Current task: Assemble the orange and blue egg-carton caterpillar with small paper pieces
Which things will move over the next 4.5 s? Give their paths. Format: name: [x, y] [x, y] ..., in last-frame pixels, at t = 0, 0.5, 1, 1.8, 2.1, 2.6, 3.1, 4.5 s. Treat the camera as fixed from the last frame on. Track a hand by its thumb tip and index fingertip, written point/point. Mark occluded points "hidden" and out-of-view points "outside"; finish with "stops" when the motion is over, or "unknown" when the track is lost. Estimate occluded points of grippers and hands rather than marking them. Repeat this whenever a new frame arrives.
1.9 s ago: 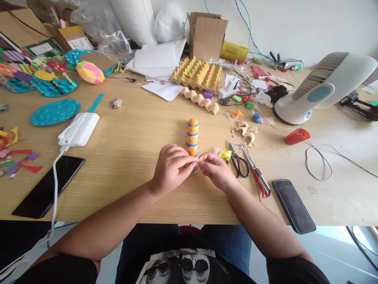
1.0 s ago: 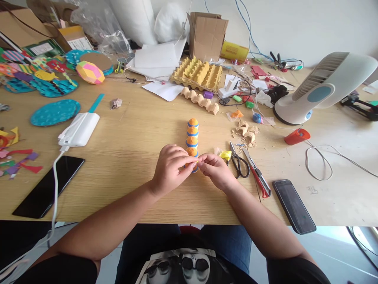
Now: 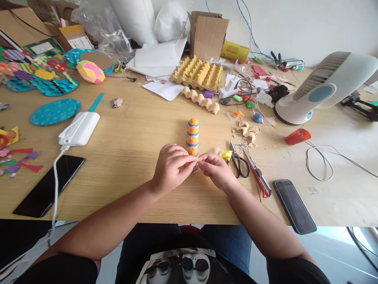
left hand: [194, 161]/[198, 160] [192, 158]/[195, 153] [192, 175]/[195, 160] [193, 165]/[193, 165] [194, 165]/[193, 166] [191, 164]/[193, 164] [183, 167]/[187, 161] [189, 169]/[191, 162]
right hand: [198, 162]/[198, 162] [199, 159]/[199, 161] [195, 169]/[196, 170] stops

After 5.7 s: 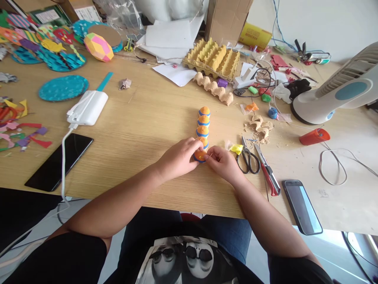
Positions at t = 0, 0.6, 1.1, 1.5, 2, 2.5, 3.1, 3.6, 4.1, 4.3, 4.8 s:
tiny yellow paper piece: [205, 156] [209, 156] [213, 155] [217, 155] [211, 157] [208, 152] [208, 149] [211, 154] stops
left hand: [197, 160]/[201, 152] [202, 158]/[201, 149] [205, 153]/[200, 145] [207, 153]/[208, 150] [209, 158]/[212, 159] [205, 153]/[209, 153] [205, 151]/[210, 148] [209, 155]/[209, 155] [209, 154]/[210, 151] [208, 154]/[209, 153] [207, 153]/[209, 154]
right hand: [204, 157]/[208, 160] [221, 141]/[217, 148] [224, 138]/[219, 147] [237, 134]/[217, 137] [237, 137]/[209, 134] [208, 153]/[207, 156] [220, 142]/[221, 154] [213, 151]/[212, 164] [212, 151]/[212, 156] stops

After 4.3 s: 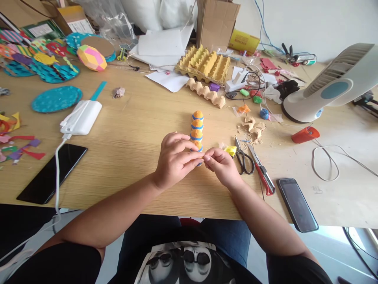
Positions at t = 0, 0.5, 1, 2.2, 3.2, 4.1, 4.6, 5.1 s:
left hand: [201, 157]/[202, 156] [200, 157]/[202, 158] [200, 157]/[201, 160] [201, 158]/[200, 160] [201, 158]/[200, 160] [195, 150]/[192, 162] [196, 151]/[191, 166] [200, 155]/[195, 165]
right hand: [203, 155]/[205, 162] [204, 156]/[205, 160] [204, 157]/[207, 162] [207, 154]/[201, 160] [215, 143]/[205, 154] [217, 142]/[204, 154] [214, 145]/[203, 156] [198, 165]/[199, 160]

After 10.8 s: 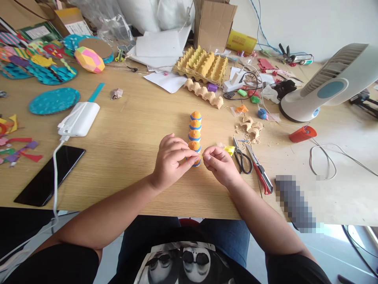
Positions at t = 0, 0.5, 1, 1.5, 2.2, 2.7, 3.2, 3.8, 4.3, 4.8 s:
left hand: [198, 155]/[197, 157] [198, 155]/[199, 155] [198, 154]/[199, 155] [197, 155]/[198, 156] [198, 157]/[201, 157] [198, 156]/[199, 157] [198, 155]/[199, 156] [202, 161]/[198, 158] [202, 163]/[198, 158] [199, 158]/[200, 158]

